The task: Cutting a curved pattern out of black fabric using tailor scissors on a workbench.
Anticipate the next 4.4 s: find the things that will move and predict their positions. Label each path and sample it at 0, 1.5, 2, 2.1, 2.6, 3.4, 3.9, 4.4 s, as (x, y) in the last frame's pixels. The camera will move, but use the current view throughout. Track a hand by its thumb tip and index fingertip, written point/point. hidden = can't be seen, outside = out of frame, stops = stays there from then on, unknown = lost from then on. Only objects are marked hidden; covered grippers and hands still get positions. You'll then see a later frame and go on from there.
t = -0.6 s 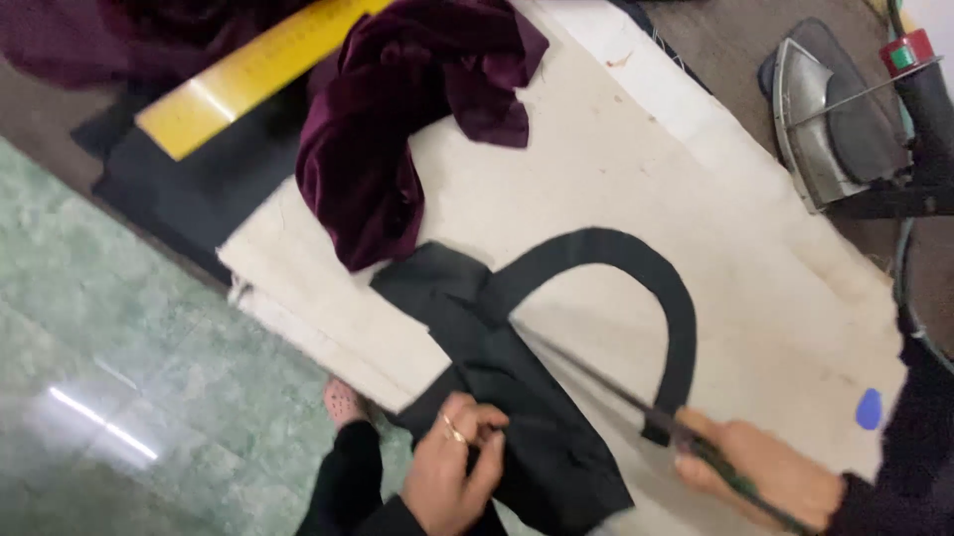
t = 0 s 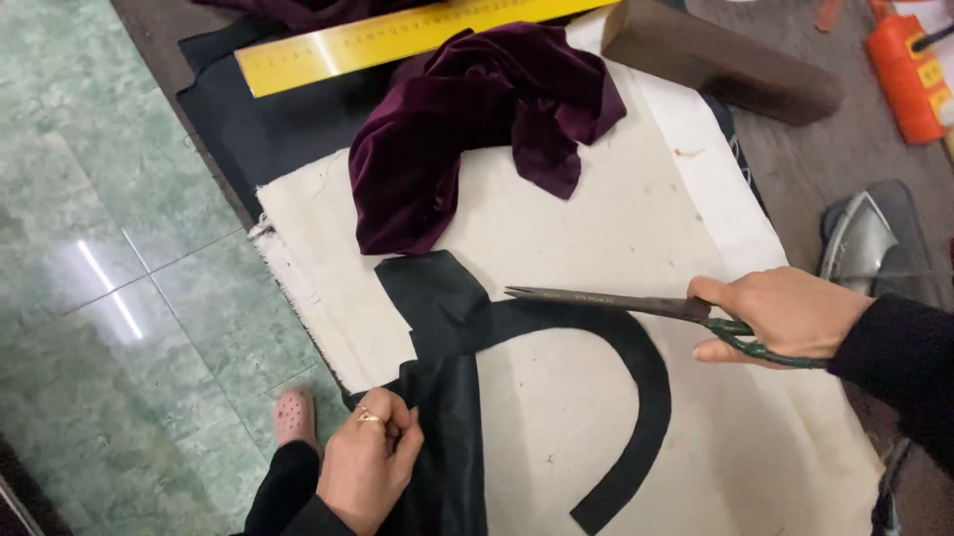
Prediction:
tailor scissors with green handles: (678, 310) (627, 270) (621, 270) (625, 269) (685, 281) (697, 305) stops
large black fabric piece: (440, 399) (439, 401) (438, 400) (437, 400) (427, 406) outside outside outside
left hand: (418, 417)/(397, 434) (382, 391)/(403, 364) (381, 391)/(404, 364) (382, 389)/(403, 363) (375, 389)/(395, 367) outside outside/(437, 523) outside
right hand: (697, 358)/(712, 311) (642, 298)/(649, 278) (634, 300)/(654, 277) (640, 301)/(655, 271) (704, 338)/(722, 294) outside/(503, 534) outside outside

